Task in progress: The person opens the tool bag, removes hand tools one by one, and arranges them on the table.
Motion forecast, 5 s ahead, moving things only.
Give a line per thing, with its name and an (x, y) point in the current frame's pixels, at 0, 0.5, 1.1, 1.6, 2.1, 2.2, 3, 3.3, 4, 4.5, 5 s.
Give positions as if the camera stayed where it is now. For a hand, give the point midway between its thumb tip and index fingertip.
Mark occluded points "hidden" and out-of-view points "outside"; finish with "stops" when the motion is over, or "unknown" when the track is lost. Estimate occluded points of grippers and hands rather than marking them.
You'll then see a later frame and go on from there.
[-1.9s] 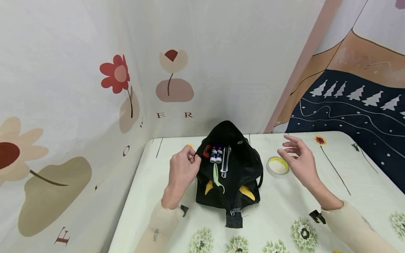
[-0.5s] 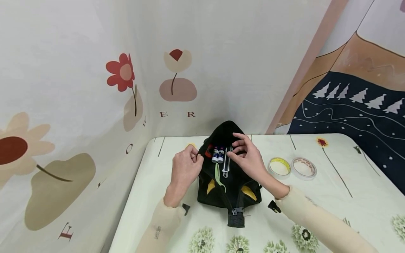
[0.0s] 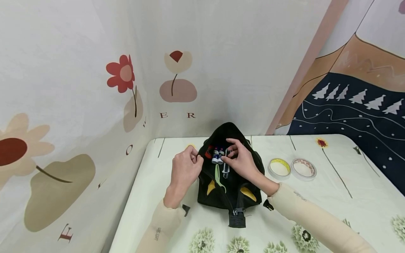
black and silver utility knife: (227, 166) (227, 166) (227, 166) (225, 160) (225, 161) (225, 161) (227, 161) (226, 160) (228, 158) (230, 156) (238, 155)
right hand: (219, 149) (218, 155) (219, 157) (219, 159) (219, 161) (219, 162) (222, 164) (222, 164) (223, 162) (225, 159) (233, 158)

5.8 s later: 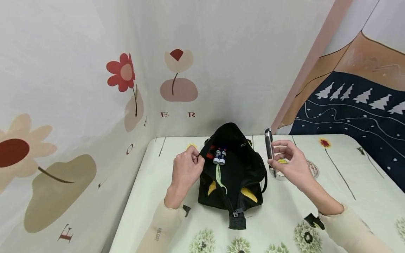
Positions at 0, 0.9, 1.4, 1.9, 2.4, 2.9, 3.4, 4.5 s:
black and silver utility knife: (270, 152) (303, 155) (314, 160) (326, 164) (329, 171) (326, 172) stops
right hand: (266, 153) (297, 157) (307, 161) (318, 166) (325, 172) (322, 173) (320, 173) (324, 164)

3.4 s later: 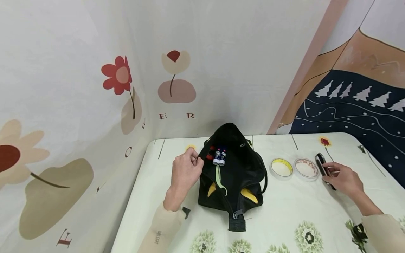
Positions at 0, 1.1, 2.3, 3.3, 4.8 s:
right hand: (321, 172) (325, 163) (270, 149) (229, 149) (217, 155)

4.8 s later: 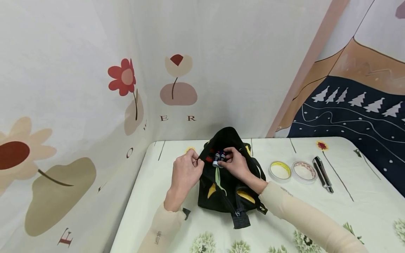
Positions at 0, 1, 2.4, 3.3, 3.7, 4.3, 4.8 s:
right hand: (217, 157) (215, 158) (218, 162) (218, 163) (219, 162) (220, 161) (225, 160)

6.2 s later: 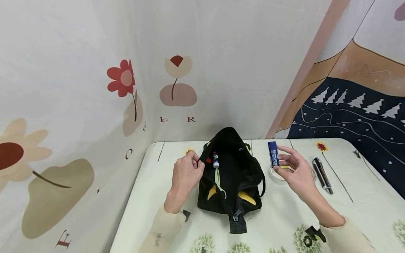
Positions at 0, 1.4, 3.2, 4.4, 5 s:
blue glue stick: (274, 156) (324, 159) hidden (333, 175) (333, 175)
right hand: (271, 157) (321, 160) unknown

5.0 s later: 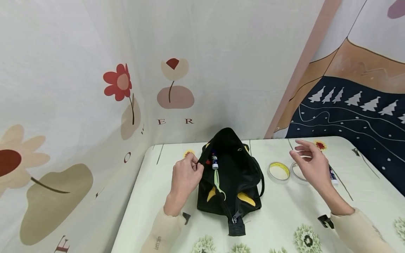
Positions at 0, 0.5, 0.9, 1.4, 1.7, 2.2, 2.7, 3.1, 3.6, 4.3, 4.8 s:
right hand: (290, 147) (270, 140) (255, 137) (236, 137) (226, 137) (213, 143) (209, 152) (209, 155) (208, 156) stops

